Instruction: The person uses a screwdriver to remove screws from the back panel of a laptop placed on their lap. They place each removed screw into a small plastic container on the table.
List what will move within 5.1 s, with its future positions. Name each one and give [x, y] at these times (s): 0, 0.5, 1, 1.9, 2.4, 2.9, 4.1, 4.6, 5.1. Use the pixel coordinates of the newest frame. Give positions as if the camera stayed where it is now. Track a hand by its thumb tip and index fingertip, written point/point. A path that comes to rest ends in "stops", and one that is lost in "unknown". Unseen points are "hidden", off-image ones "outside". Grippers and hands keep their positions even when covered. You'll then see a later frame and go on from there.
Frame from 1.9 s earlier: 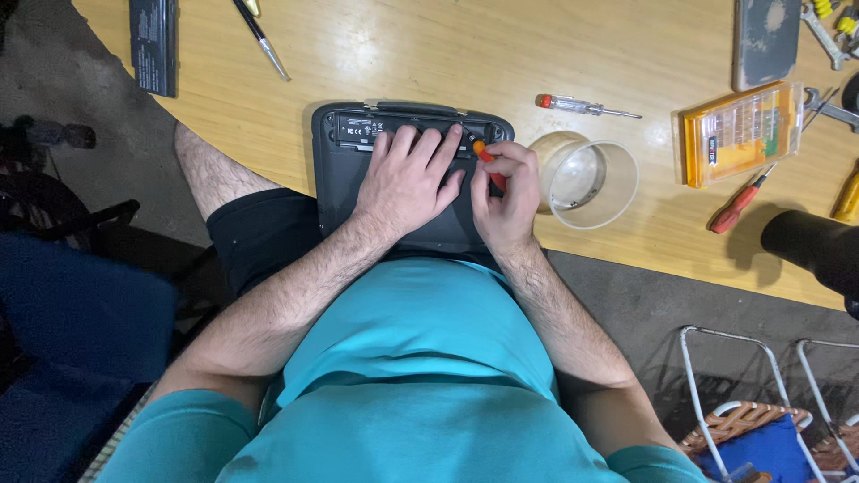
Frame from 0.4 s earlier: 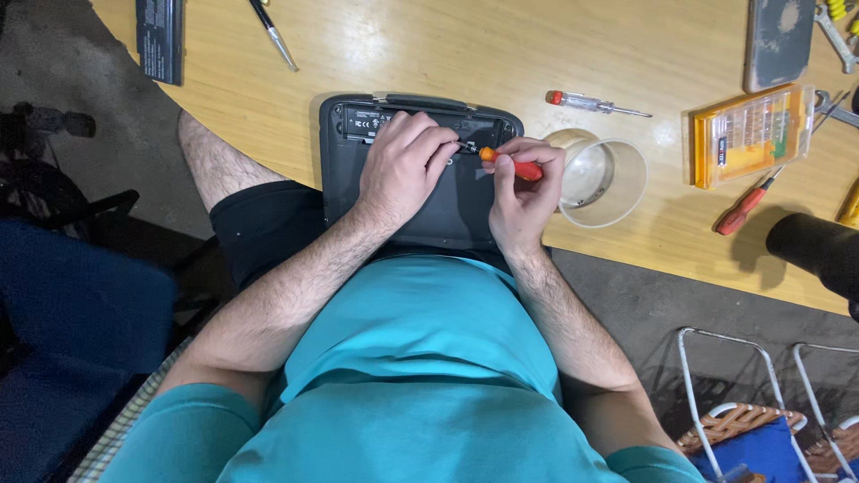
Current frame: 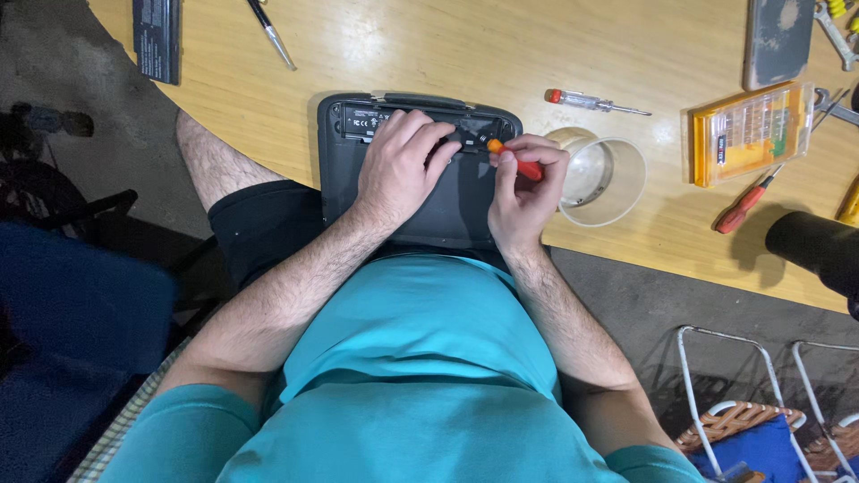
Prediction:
red and orange screwdriver: [513, 157] [506, 150] [505, 147] [503, 151] [490, 154] [486, 155] [491, 177] [508, 174] [499, 175]
left hand: [457, 141]/[451, 132] [464, 150]/[457, 132] [470, 159]/[468, 124] [468, 162]/[466, 122] [471, 158]/[463, 118] [474, 161]/[468, 120] [454, 143]/[459, 139] [458, 146]/[454, 142] [454, 148]/[452, 145]
right hand: [511, 149]/[519, 155] [502, 141]/[511, 149] [500, 140]/[509, 148] [496, 146]/[504, 155] [486, 153]/[486, 168] [483, 157]/[480, 170] [485, 173]/[498, 182] [493, 168]/[527, 167] [481, 168]/[514, 171]

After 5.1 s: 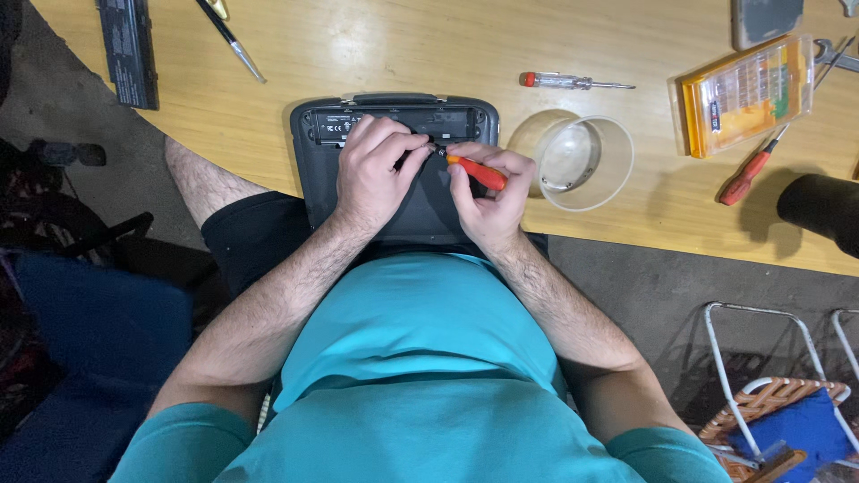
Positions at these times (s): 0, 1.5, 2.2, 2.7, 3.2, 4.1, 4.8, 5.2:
red and orange screwdriver: [471, 168] [473, 143] [465, 125] [456, 112] [455, 122] [442, 111] [450, 118] [441, 116]
left hand: [427, 144]/[424, 141] [445, 151]/[439, 115] [445, 151]/[435, 112] [443, 156]/[432, 116] [443, 155]/[433, 116] [442, 155]/[431, 119] [441, 155]/[432, 117] [441, 159]/[434, 124]
right hand: [452, 162]/[485, 162] [457, 137]/[472, 142] [456, 126]/[467, 121] [448, 107]/[482, 120] [457, 123]/[471, 114] [436, 113]/[458, 109] [451, 118]/[481, 116] [438, 117]/[464, 115]

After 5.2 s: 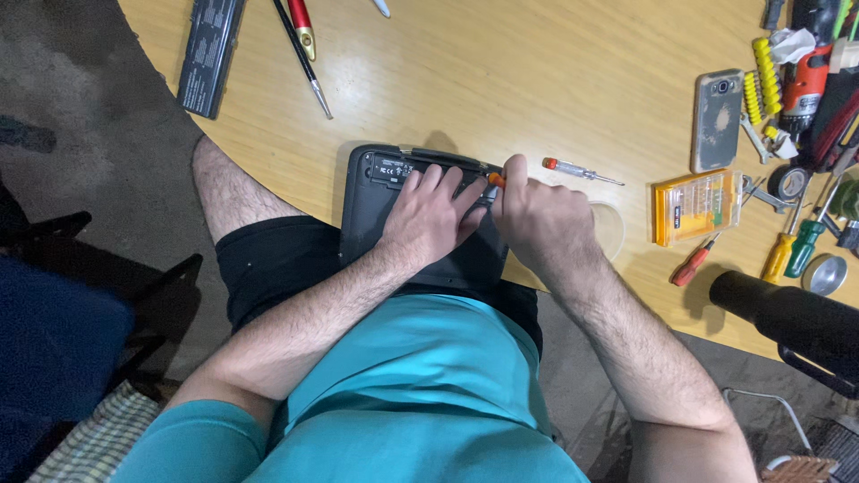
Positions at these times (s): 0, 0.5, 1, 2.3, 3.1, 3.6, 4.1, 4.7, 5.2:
red and orange screwdriver: [498, 180] [495, 175] [497, 176] [500, 179] [501, 179] [498, 180] [500, 181] [501, 180] [513, 204]
right hand: [498, 181]/[516, 183] [495, 187]/[502, 181] [498, 179]/[509, 177] [505, 183]/[524, 180] [500, 185]/[525, 183] [507, 175]/[527, 186] [503, 187]/[519, 187] [508, 183]/[524, 181] [510, 209]/[518, 198]

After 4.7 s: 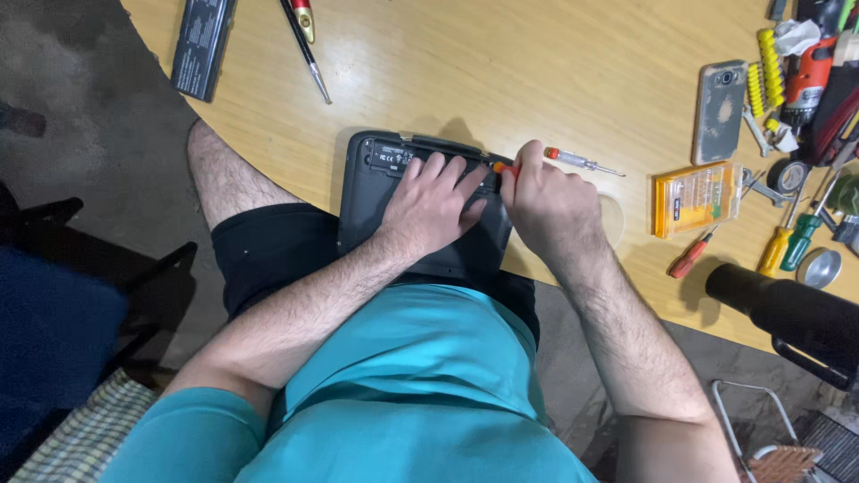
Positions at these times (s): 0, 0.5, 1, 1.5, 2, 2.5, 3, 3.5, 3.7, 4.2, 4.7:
red and orange screwdriver: [505, 169] [516, 194] [579, 304] [640, 281] [634, 262] [593, 228] [624, 242] [541, 197] [503, 172] [491, 172] [500, 176]
left hand: [486, 202]/[482, 170] [484, 207]/[486, 170] [484, 209]/[490, 170] [460, 204]/[466, 187] [461, 202]/[460, 188] [461, 202]/[461, 189] [463, 202]/[462, 188] [447, 185]/[443, 177] [445, 184]/[439, 175] [443, 183]/[439, 173] [446, 181]/[451, 169]
right hand: [511, 173]/[528, 170] [513, 199]/[521, 187] [578, 300]/[576, 294] [644, 281]/[643, 277] [628, 257]/[638, 253] [584, 225]/[596, 220] [622, 240]/[634, 236] [551, 196]/[549, 189] [496, 168]/[509, 164] [484, 169]/[498, 163] [498, 169]/[509, 165]

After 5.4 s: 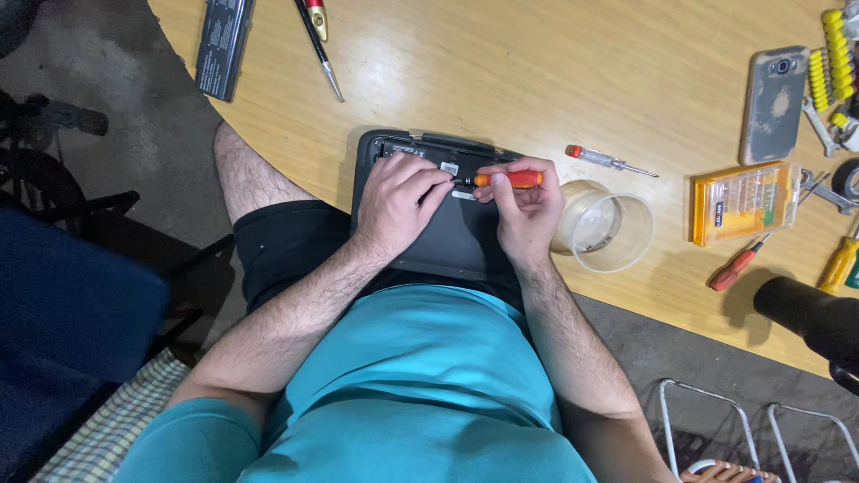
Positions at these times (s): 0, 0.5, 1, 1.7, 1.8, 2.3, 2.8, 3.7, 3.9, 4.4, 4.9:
red and orange screwdriver: [502, 180] [508, 174] [497, 171] [486, 177] [479, 173] [465, 161] [473, 162] [464, 161] [466, 160] [472, 159] [477, 157]
left hand: [449, 180]/[449, 179] [448, 180]/[443, 166] [457, 190]/[450, 165] [458, 194]/[453, 158] stops
right hand: [498, 174]/[512, 167] [506, 167]/[520, 164] [490, 169]/[506, 163] [472, 171]/[482, 169] [468, 172]/[480, 171] [462, 166]/[485, 165] [483, 176]/[481, 162] [472, 172]/[474, 164] [476, 175]/[473, 164] [475, 168]/[483, 159] [483, 164]/[480, 155]

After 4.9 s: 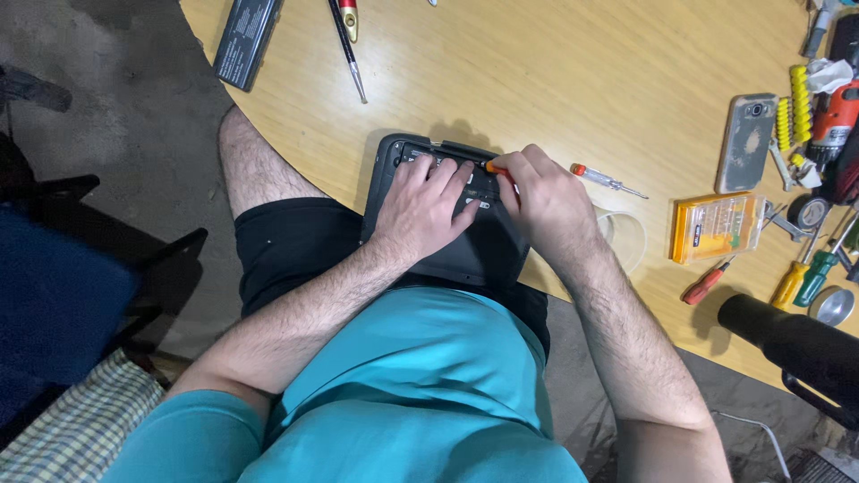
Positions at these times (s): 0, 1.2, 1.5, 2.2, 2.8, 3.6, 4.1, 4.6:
red and orange screwdriver: [497, 169] [508, 185] [502, 192] [514, 206] [514, 206] [508, 194] stops
left hand: [475, 201]/[470, 167] [472, 204]/[472, 164] [473, 203]/[471, 164] [469, 178]/[477, 168] stops
right hand: [503, 176]/[500, 167] [493, 184]/[503, 175] [488, 187]/[491, 181] [500, 194]/[506, 196] [500, 194]/[505, 198] [496, 183]/[500, 184] stops

